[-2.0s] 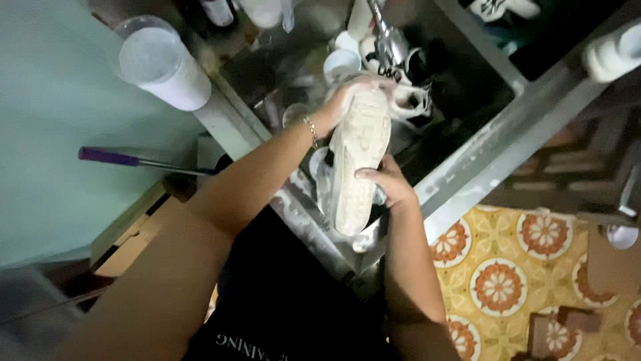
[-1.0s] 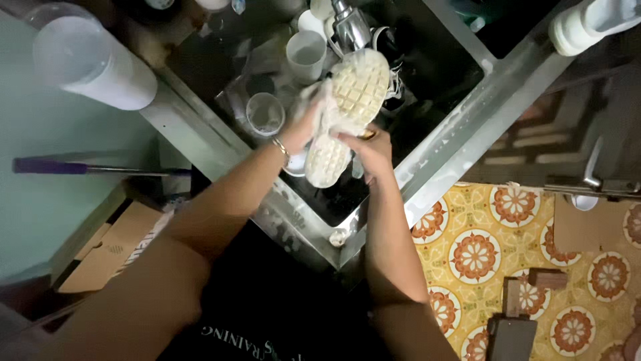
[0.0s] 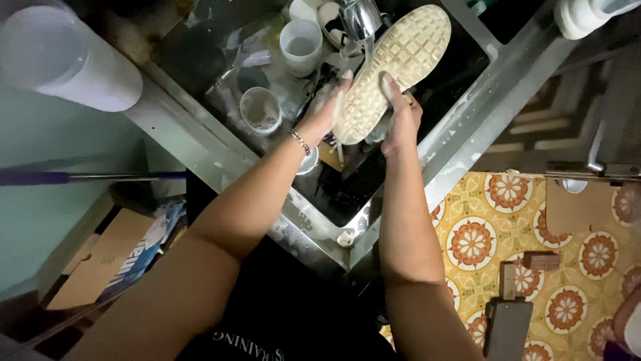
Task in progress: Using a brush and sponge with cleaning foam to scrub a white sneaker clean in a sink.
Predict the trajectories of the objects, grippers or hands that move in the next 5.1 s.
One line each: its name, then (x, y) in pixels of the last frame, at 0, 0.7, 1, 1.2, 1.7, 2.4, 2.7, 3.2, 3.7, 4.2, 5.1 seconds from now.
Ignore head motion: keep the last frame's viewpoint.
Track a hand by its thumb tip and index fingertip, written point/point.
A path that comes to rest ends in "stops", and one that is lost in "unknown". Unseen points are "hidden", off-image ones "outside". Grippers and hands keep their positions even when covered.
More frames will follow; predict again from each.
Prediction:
white sneaker: (388, 73) (341, 118) (349, 196) (351, 216) (350, 220) (347, 223) (348, 218) (345, 215) (348, 215) (347, 218) (342, 217)
yellow and green sponge: (380, 128) (398, 153) (395, 172) (371, 195) (365, 207) (342, 213) (332, 220) (371, 190) (337, 224) (332, 225) (359, 193)
left hand: (356, 72)/(361, 88) (309, 156)/(309, 102) (319, 226)/(325, 170) (326, 246)/(332, 195) (318, 244)/(330, 197) (322, 249)/(328, 202) (316, 242)/(325, 207) (315, 232)/(324, 200) (308, 207)/(318, 200) (313, 206)/(320, 210) (312, 202)/(304, 219)
right hand: (382, 72)/(391, 81) (413, 138)/(415, 128) (390, 171)/(413, 172) (361, 199)/(362, 192) (362, 218)/(363, 202) (347, 216)/(345, 208) (343, 224)/(335, 211) (373, 201)/(367, 191) (346, 236)/(339, 232) (361, 231)/(354, 215) (376, 196)/(368, 190)

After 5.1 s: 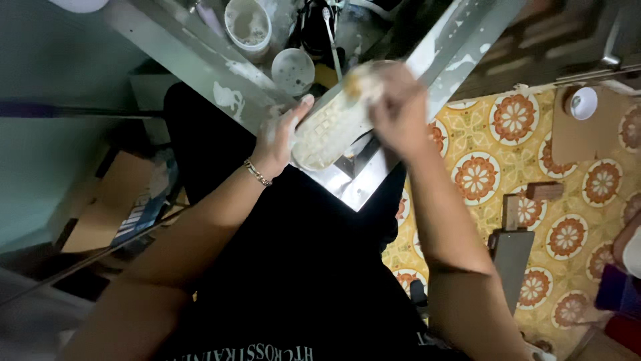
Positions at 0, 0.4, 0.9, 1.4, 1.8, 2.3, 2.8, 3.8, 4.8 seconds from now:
white sneaker: (346, 116) (346, 118) (346, 116) (352, 115) (350, 116) (351, 117) (349, 119) outside outside
yellow and green sponge: (363, 86) (379, 82) (359, 93) (393, 76) (342, 114) (408, 85) (363, 121) (374, 6) hidden
left hand: (313, 101)/(306, 125) (313, 100)/(315, 112) (305, 106)/(311, 113) (313, 100)/(318, 113) (311, 106)/(315, 121) (309, 106)/(312, 126) (310, 101)/(315, 111) (304, 23)/(304, 9) outside
right hand: (380, 87)/(372, 82) (382, 89)/(377, 83) (382, 94)/(379, 91) (395, 92)/(391, 83) (366, 110)/(360, 103) (408, 93)/(404, 93) (379, 121)/(373, 115) outside outside

